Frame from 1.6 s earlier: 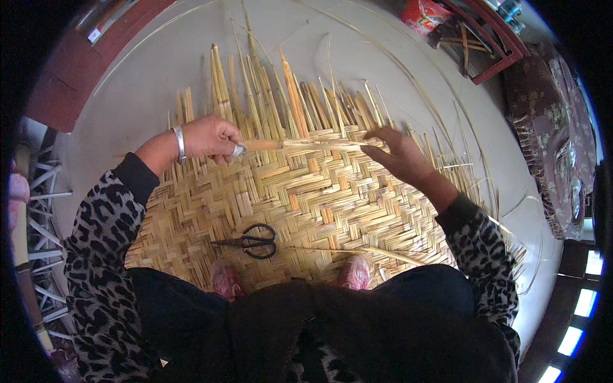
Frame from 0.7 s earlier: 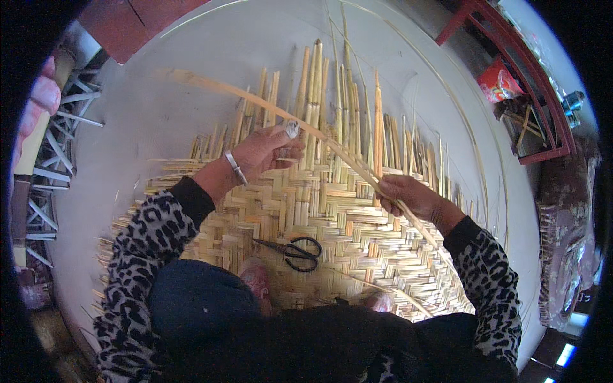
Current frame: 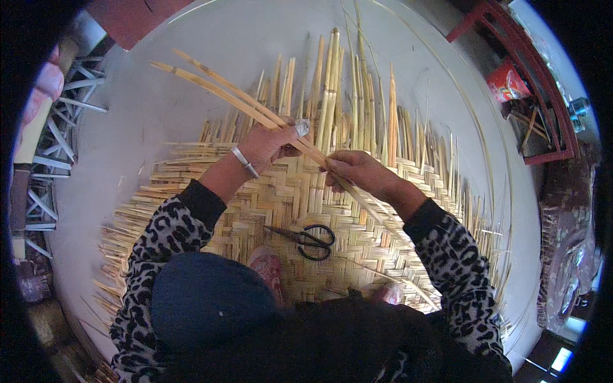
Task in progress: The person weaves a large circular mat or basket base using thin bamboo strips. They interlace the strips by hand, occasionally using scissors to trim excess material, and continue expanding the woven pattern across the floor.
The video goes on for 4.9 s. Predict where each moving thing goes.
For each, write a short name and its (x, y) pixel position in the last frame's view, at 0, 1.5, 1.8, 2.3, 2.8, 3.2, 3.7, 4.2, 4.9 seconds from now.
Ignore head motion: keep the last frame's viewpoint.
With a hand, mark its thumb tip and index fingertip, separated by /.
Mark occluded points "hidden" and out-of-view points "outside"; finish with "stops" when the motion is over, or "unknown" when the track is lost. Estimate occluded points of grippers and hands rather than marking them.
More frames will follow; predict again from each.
long bamboo strip: (335, 172) (326, 175) (307, 177) (310, 187) (314, 188) (309, 190) (385, 236) (375, 212) (338, 164)
left hand: (297, 126)/(304, 130) (272, 131)/(279, 137) (286, 145)/(294, 152) (266, 137)/(269, 132) (254, 131)/(251, 132) (255, 140)/(257, 139) (200, 135)/(205, 125) (333, 188)/(338, 191) (286, 138)/(294, 138)
right hand: (332, 163)/(327, 175) (329, 174)/(329, 166) (308, 178)/(308, 189) (312, 192)/(313, 201) (314, 192)/(315, 199) (309, 193)/(308, 199) (399, 252)/(407, 240) (379, 214)/(377, 219) (349, 170)/(349, 179)

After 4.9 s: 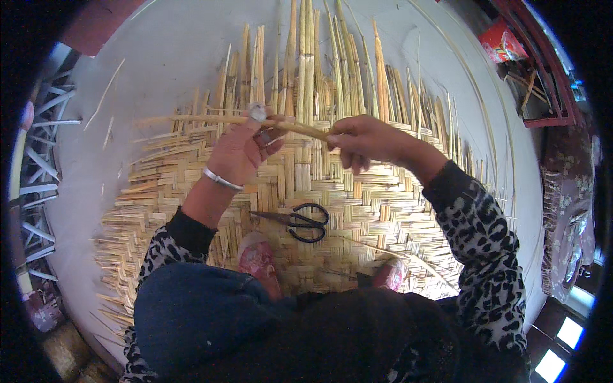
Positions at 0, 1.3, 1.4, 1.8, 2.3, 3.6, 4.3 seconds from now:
long bamboo strip: (321, 135) (337, 121) (338, 123) (311, 125) (314, 142) (303, 153) (317, 167)
split bamboo offcut: hidden hidden hidden hidden hidden (216, 128) (105, 75)
left hand: (256, 114)/(267, 112) (194, 110)/(199, 111) (194, 111)/(200, 112) (207, 120)/(211, 121) (236, 123)/(237, 121) (257, 136)/(266, 135) (140, 85)/(136, 80)
right hand: (334, 140)/(336, 151) (388, 126)/(391, 136) (387, 132)/(391, 142) (399, 137)/(406, 147) (361, 155)/(365, 161) (312, 159)/(314, 165) (314, 170)/(318, 170)

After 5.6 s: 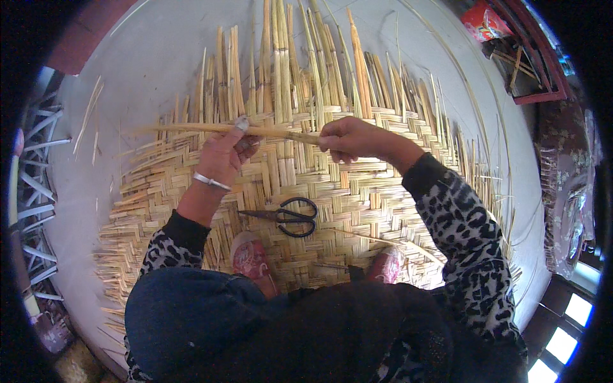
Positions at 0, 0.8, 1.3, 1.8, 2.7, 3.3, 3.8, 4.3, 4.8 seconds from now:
long bamboo strip: (306, 138) (348, 125) (452, 143) (363, 131) (320, 74) (317, 75) (319, 85) (316, 92) (263, 134)
left hand: (236, 125)/(244, 122) (187, 141)/(187, 137) (187, 134)/(191, 134) (239, 132)/(241, 126) (223, 89)/(227, 88) (236, 93)/(232, 98) (241, 104)/(241, 108) (227, 105)/(228, 101) (235, 161)/(240, 155)
right hand: (321, 143)/(328, 152) (471, 154)/(471, 154) (588, 208)/(588, 204) (572, 177)/(573, 163) (322, 82)/(320, 87) (318, 82)/(314, 88) (320, 92)/(316, 98) (316, 99)/(314, 106) (264, 144)/(273, 142)

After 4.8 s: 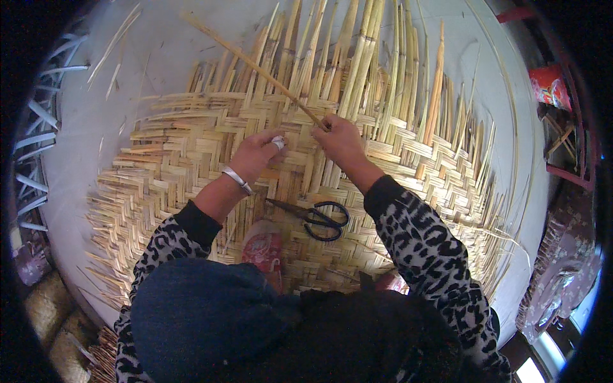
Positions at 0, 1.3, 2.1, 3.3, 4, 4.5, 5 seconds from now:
long bamboo strip: (316, 121) (300, 130) (299, 124) (391, 115) (391, 114) (392, 116) (397, 109)
left hand: (279, 143)/(284, 136) (268, 132)/(273, 129) (277, 110)/(278, 106) (309, 63)/(300, 58) (307, 59)/(290, 53) (299, 63)/(286, 58) (319, 41)/(320, 54)
right hand: (315, 132)/(324, 132) (296, 140)/(309, 140) (296, 136)/(309, 137) (387, 118)/(375, 129) (388, 117)/(375, 128) (388, 118)/(376, 129) (396, 108)/(382, 117)

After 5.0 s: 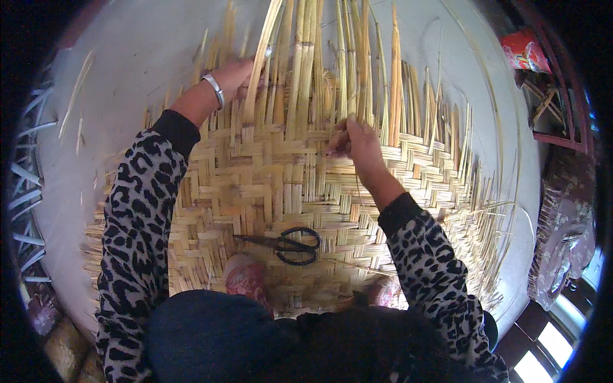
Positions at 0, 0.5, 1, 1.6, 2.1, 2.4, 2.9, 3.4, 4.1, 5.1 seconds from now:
long bamboo strip: (352, 115) (346, 61) (346, 58) (346, 50) (343, 60) (325, 71) (320, 76) (317, 86) (316, 112) (325, 119)
left hand: (259, 59)/(263, 71) (256, 43)/(273, 57) (293, 53)/(306, 55) (313, 45)/(314, 42) (314, 35)/(317, 36) (271, 32)/(279, 28) (266, 47)/(276, 40) (262, 54)/(264, 51) (232, 118)/(236, 107) (206, 128)/(208, 121)
right hand: (350, 114)/(338, 127) (327, 62)/(326, 69) (331, 58)/(326, 66) (340, 51)/(331, 53) (334, 65)/(327, 70) (324, 85)/(318, 85) (330, 93)/(318, 92) (328, 98)/(315, 97) (335, 111)/(339, 107) (337, 117)/(345, 114)

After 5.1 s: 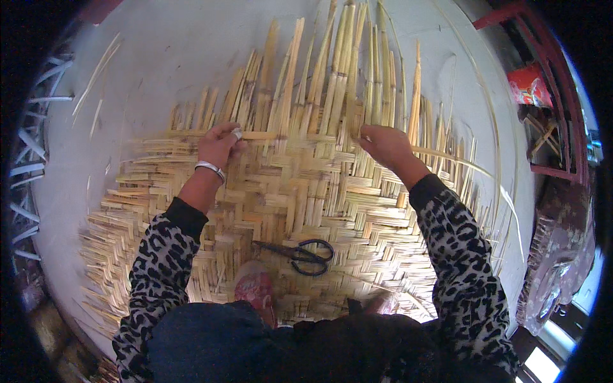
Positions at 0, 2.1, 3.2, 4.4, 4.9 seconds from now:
long bamboo strip: (350, 142) (342, 142) (343, 143) (393, 148) (385, 149)
left hand: (235, 133)/(237, 126) (248, 128)/(245, 124) (226, 130)/(220, 126) (309, 160)/(325, 134) (332, 128)/(330, 124)
right hand: (360, 141)/(367, 139) (266, 122)/(274, 119) (270, 142)/(265, 133) (356, 165)/(364, 161) (341, 167)/(349, 167)

